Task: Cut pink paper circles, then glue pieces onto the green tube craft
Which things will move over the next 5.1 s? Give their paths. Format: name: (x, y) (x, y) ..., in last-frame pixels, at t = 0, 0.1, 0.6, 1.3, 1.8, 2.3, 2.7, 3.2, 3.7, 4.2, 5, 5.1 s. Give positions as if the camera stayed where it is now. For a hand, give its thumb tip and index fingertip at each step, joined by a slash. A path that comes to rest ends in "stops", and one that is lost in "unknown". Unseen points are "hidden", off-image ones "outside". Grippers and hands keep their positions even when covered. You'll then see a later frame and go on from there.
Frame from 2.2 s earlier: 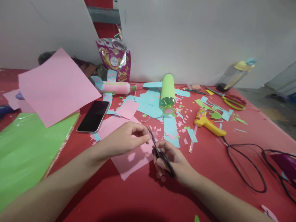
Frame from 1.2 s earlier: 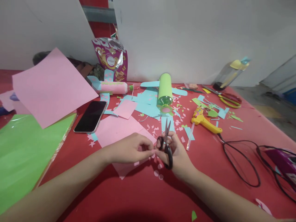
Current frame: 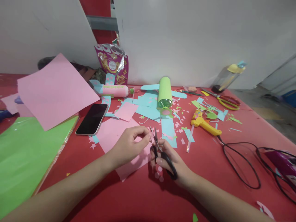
black-handled scissors: (160, 152) (160, 153) (159, 153) (159, 155) (160, 154) (159, 154) (159, 153) (159, 153) (158, 153) (155, 156) (164, 148) (163, 149)
small pink paper piece: (152, 136) (152, 137) (153, 137) (153, 139) (153, 139) (152, 138) (153, 137) (152, 137) (150, 137) (146, 139) (154, 157) (153, 157)
left hand: (150, 135)/(149, 144) (150, 135)/(150, 144) (152, 136)/(151, 146) (153, 137)/(151, 149) (152, 137)/(150, 148) (152, 136)/(148, 148) (152, 135)/(148, 147) (152, 135)/(147, 147) (149, 136)/(145, 146) (145, 139)/(137, 148) (151, 158)/(142, 166) (151, 160)/(141, 166)
right hand: (155, 158)/(155, 149) (155, 158)/(156, 149) (155, 157)/(155, 149) (153, 157)/(154, 150) (153, 157)/(154, 150) (151, 157)/(155, 150) (155, 156)/(155, 149) (154, 156)/(155, 149) (151, 158)/(154, 150) (148, 163)/(152, 153) (151, 158)/(161, 144) (149, 161)/(160, 145)

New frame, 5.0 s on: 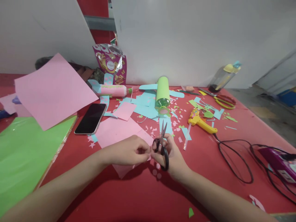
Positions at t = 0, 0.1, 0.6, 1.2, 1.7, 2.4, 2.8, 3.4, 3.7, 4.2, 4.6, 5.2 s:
black-handled scissors: (161, 146) (160, 146) (162, 144) (166, 141) (156, 148) (156, 148) (156, 148) (155, 148) (155, 147) (154, 149) (154, 150) (164, 142)
small pink paper piece: (151, 154) (150, 154) (152, 151) (155, 145) (147, 130) (149, 134) (149, 134) (149, 134) (148, 135) (147, 135) (145, 134) (152, 148)
left hand: (149, 155)/(141, 163) (149, 157)/(139, 163) (150, 151)/(145, 160) (156, 144)/(151, 155) (148, 130)/(144, 140) (150, 132)/(147, 145) (150, 132)/(147, 145) (149, 133)/(146, 144) (148, 134)/(145, 144) (146, 134)/(140, 143) (144, 135)/(138, 143) (147, 151)/(142, 159)
right hand: (148, 155)/(159, 141) (147, 158)/(157, 142) (151, 153)/(159, 139) (153, 147)/(164, 136) (155, 153)/(151, 142) (156, 154)/(151, 144) (154, 153)/(151, 146) (154, 153)/(152, 144) (154, 153)/(152, 144) (153, 155)/(151, 147) (149, 156)/(151, 146) (153, 150)/(162, 136)

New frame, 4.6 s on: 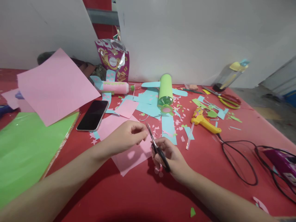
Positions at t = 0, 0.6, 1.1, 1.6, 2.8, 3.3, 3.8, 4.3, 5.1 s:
black-handled scissors: (157, 149) (168, 141) (165, 143) (168, 141) (166, 143) (159, 144) (158, 146) stops
small pink paper piece: (148, 133) (155, 147) (155, 149) (155, 146) (156, 149) (151, 128) (151, 131) stops
left hand: (147, 133)/(140, 141) (150, 150)/(144, 157) (154, 152)/(145, 159) (150, 142)/(150, 149) (157, 151)/(147, 160) (151, 127)/(145, 138) (151, 130)/(149, 140) stops
right hand: (151, 154)/(153, 144) (156, 149)/(165, 135) (152, 154)/(162, 138) (156, 148)/(165, 135) (154, 153)/(163, 138) (154, 152)/(156, 138) (160, 155)/(152, 140) (160, 154)/(152, 141) (155, 154)/(152, 142)

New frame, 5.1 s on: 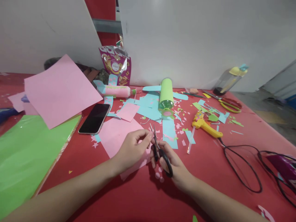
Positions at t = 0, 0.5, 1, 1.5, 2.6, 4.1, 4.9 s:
small pink paper piece: (153, 136) (153, 136) (151, 137) (150, 139) (155, 152) (150, 134) (151, 136)
left hand: (152, 133)/(150, 146) (153, 135)/(148, 146) (151, 136)/(147, 147) (149, 139)/(144, 148) (152, 152)/(148, 161) (150, 133)/(149, 141) (152, 133)/(148, 144)
right hand: (156, 158)/(152, 146) (159, 158)/(154, 146) (156, 160)/(153, 147) (157, 156)/(155, 147) (151, 159)/(160, 141) (160, 158)/(152, 146) (162, 159)/(152, 147)

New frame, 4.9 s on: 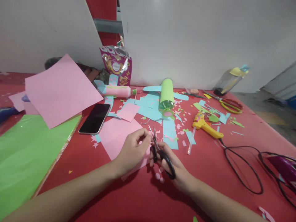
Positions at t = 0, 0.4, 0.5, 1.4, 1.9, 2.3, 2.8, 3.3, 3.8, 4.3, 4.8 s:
black-handled scissors: (159, 152) (159, 152) (159, 152) (158, 153) (158, 153) (159, 152) (158, 152) (158, 149) (165, 146) (165, 145) (169, 144)
small pink paper piece: (151, 136) (152, 136) (152, 136) (152, 136) (152, 136) (153, 135) (151, 134) (150, 134) (156, 154) (156, 152) (159, 150)
left hand: (152, 134)/(148, 144) (154, 134)/(150, 145) (154, 134)/(149, 145) (154, 135)/(149, 146) (151, 135)/(147, 146) (152, 134)/(149, 144) (150, 133)/(147, 142) (149, 134)/(144, 143) (153, 156)/(147, 164) (151, 154)/(146, 161) (159, 151)/(150, 160)
right hand: (163, 159)/(152, 147) (163, 159)/(152, 147) (163, 159)/(152, 148) (161, 157)/(152, 148) (160, 158)/(152, 149) (156, 158)/(153, 149) (155, 158)/(153, 150) (152, 156)/(156, 145) (153, 156)/(163, 139) (154, 156)/(163, 140) (156, 153)/(166, 137)

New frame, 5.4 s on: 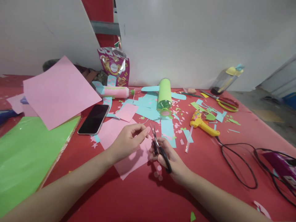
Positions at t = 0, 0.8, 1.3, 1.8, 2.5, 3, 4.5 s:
small pink paper piece: (149, 129) (151, 134) (151, 135) (152, 134) (152, 134) (152, 134) (152, 159)
left hand: (149, 130)/(144, 140) (150, 133)/(149, 144) (152, 134)/(148, 146) (151, 135)/(147, 147) (154, 134)/(149, 147) (153, 134)/(149, 145) (149, 159)/(141, 163)
right hand: (154, 155)/(154, 142) (158, 156)/(151, 146) (158, 155)/(150, 148) (156, 156)/(150, 149) (157, 155)/(150, 147) (155, 156)/(152, 148) (149, 160)/(157, 145)

